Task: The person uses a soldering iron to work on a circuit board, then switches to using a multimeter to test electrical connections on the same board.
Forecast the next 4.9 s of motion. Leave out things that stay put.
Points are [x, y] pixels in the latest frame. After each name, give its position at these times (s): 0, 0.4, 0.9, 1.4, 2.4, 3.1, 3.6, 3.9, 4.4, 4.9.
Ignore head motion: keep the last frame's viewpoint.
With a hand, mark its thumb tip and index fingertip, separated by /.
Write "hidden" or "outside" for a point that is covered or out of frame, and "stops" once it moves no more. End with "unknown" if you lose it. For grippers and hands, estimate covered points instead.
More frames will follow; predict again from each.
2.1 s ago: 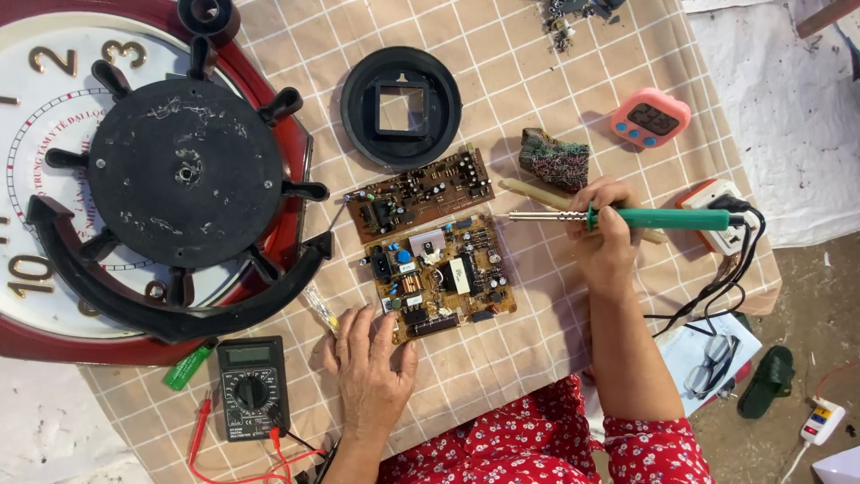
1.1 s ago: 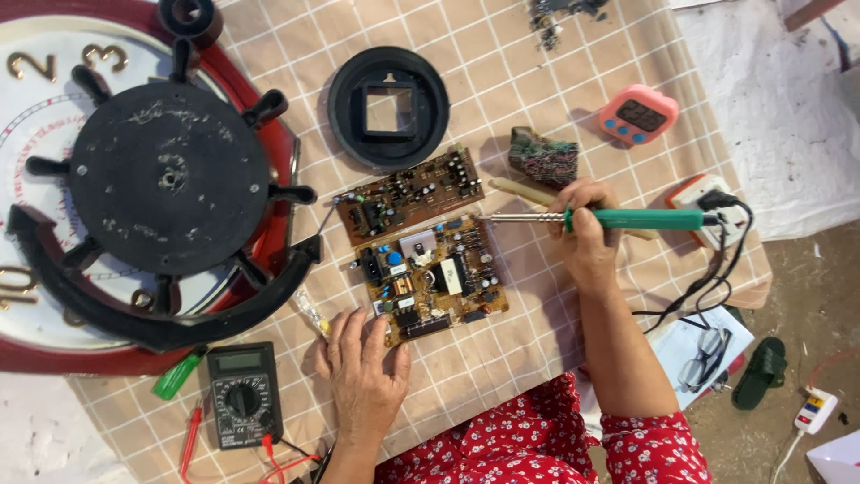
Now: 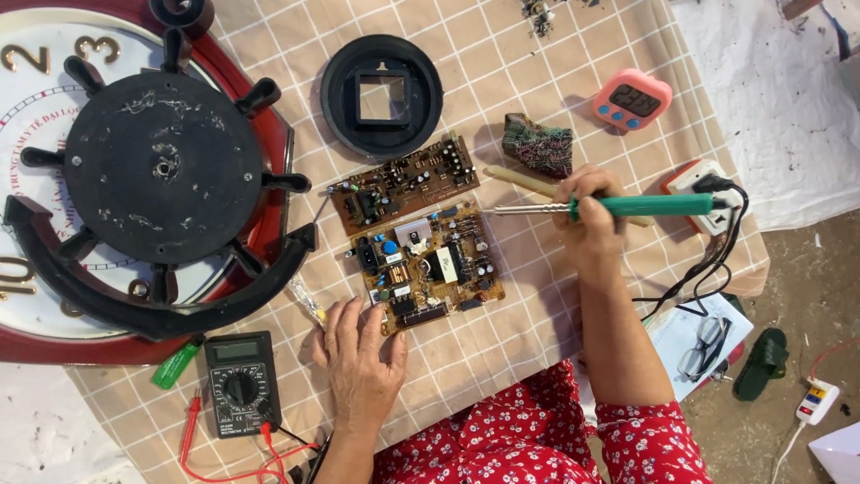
green-handled soldering iron: [611, 206] [604, 206] [596, 205] [595, 207] [604, 206] [600, 208] [594, 206] [594, 209] [594, 207] [613, 204]
right hand: [582, 198]/[578, 202] [575, 199]/[570, 203] [566, 200]/[564, 204] [567, 202]/[562, 206] [573, 201]/[571, 205] [570, 201]/[566, 205] [567, 200]/[559, 202] [566, 203]/[563, 206] [567, 202]/[562, 204] [583, 196]/[578, 200]

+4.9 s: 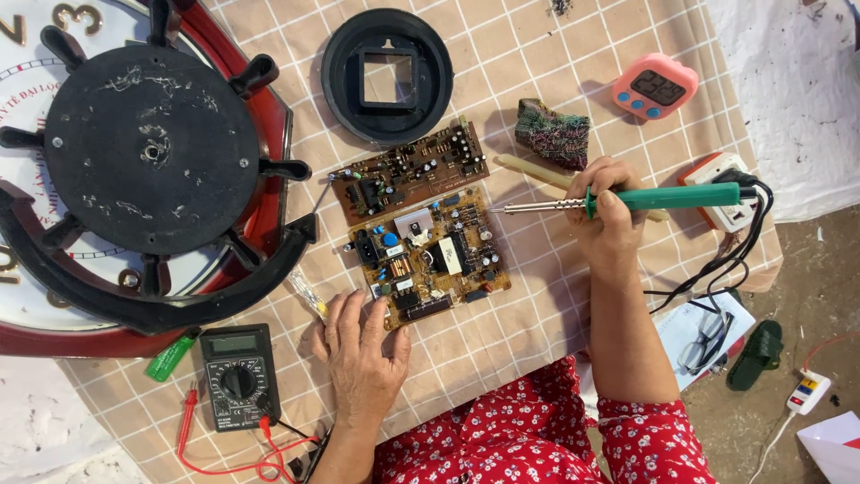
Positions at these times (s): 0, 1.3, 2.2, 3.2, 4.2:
green-handled soldering iron: [633, 200] [618, 204] [630, 201] [615, 201] [611, 201]
right hand: [602, 192]/[595, 195] [587, 197]/[583, 201] [597, 193]/[592, 198] [585, 196]/[577, 199] [580, 195]/[574, 197]

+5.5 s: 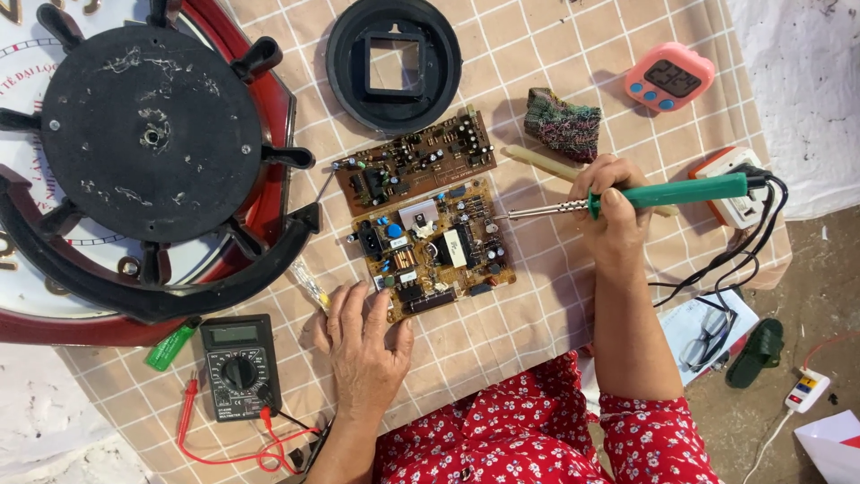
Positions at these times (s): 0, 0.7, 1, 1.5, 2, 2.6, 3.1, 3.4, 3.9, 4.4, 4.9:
right hand: [607, 188]/[596, 193] [604, 190]/[595, 195] [604, 190]/[595, 195] [604, 188]/[596, 195] [605, 187]/[595, 190] [615, 193]/[594, 197] [601, 198]/[585, 207] [592, 199]/[577, 208] [591, 199]/[578, 208] [593, 197]/[578, 204] [606, 195]/[595, 205]

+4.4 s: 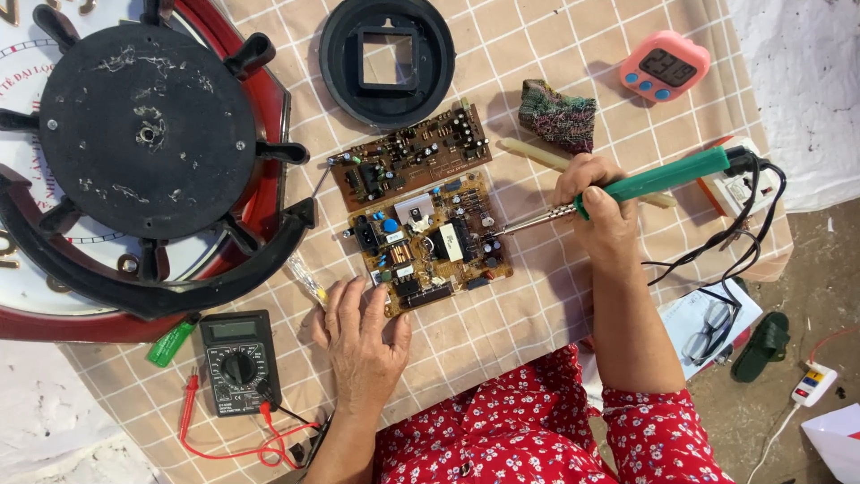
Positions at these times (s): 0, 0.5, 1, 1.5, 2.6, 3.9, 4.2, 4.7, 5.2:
green-handled soldering iron: [621, 191] [638, 188] [630, 190] [629, 191] [628, 282] [608, 352] [603, 318] [555, 316] [540, 354]
left hand: [405, 314]/[384, 287] [404, 314]/[383, 288] [403, 314]/[382, 287] [403, 312]/[383, 287] [405, 324]/[384, 298] [526, 400]/[533, 410] [571, 411]/[579, 399] [564, 383]/[555, 388] [583, 357]/[580, 378]
right hand: [586, 188]/[573, 196] [600, 186]/[590, 196] [593, 188]/[583, 199] [590, 190]/[579, 198] [591, 281]/[572, 270] [582, 341]/[566, 334] [580, 312]/[569, 299] [530, 311]/[522, 301] [505, 344]/[508, 338]

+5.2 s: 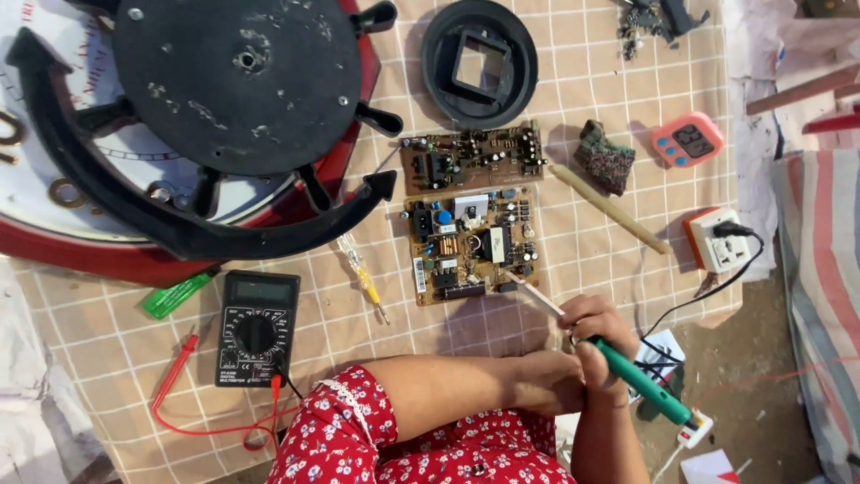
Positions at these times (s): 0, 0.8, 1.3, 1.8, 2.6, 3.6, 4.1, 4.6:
green-handled soldering iron: [610, 356] [629, 332] [633, 335] [631, 313] [624, 311] [655, 326] [625, 329] [623, 340]
left hand: [575, 375]/[570, 394] [584, 405]/[581, 388] [571, 402]/[553, 402] [572, 398]/[553, 402] [578, 400]/[554, 407] [516, 362]/[521, 356] [466, 309]/[466, 285] [462, 299]/[462, 281]
right hand: [580, 343]/[572, 340] [611, 320]/[598, 317] [631, 319]/[615, 321] [632, 299]/[609, 301] [630, 292]/[602, 292] [644, 324]/[630, 315] [610, 330]/[601, 325] [607, 341]/[598, 341]

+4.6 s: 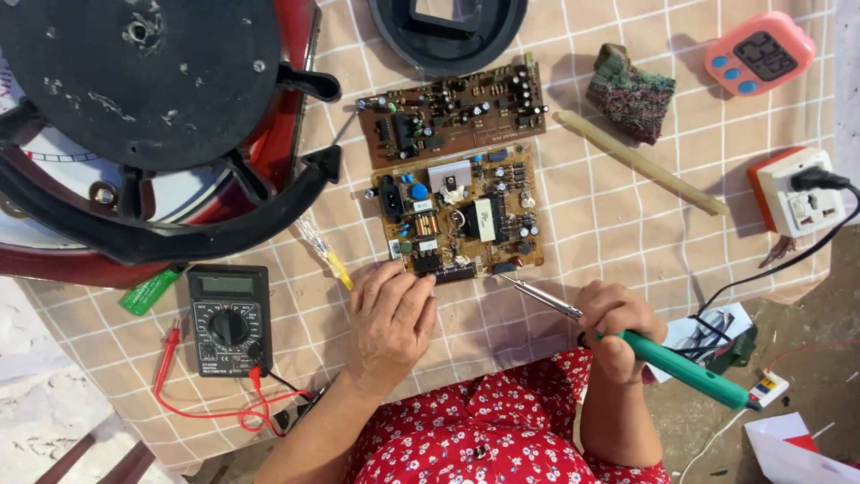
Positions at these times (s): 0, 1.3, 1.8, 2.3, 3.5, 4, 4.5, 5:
green-handled soldering iron: [633, 343] [615, 301] [565, 296] [558, 296] [574, 299] [561, 296] [572, 317] [546, 332]
left hand: [434, 294]/[431, 274] [421, 290]/[426, 278] [416, 296]/[426, 286] [421, 298]/[425, 285] [425, 297]/[429, 285] [427, 298]/[430, 285] [397, 306]/[399, 289] [396, 305]/[391, 284]
right hand: [609, 345]/[603, 340] [606, 316]/[606, 289] [549, 306]/[548, 286] [540, 301]/[542, 294] [558, 306]/[559, 297] [543, 300]/[546, 291] [554, 326]/[552, 312] [523, 334]/[524, 327]

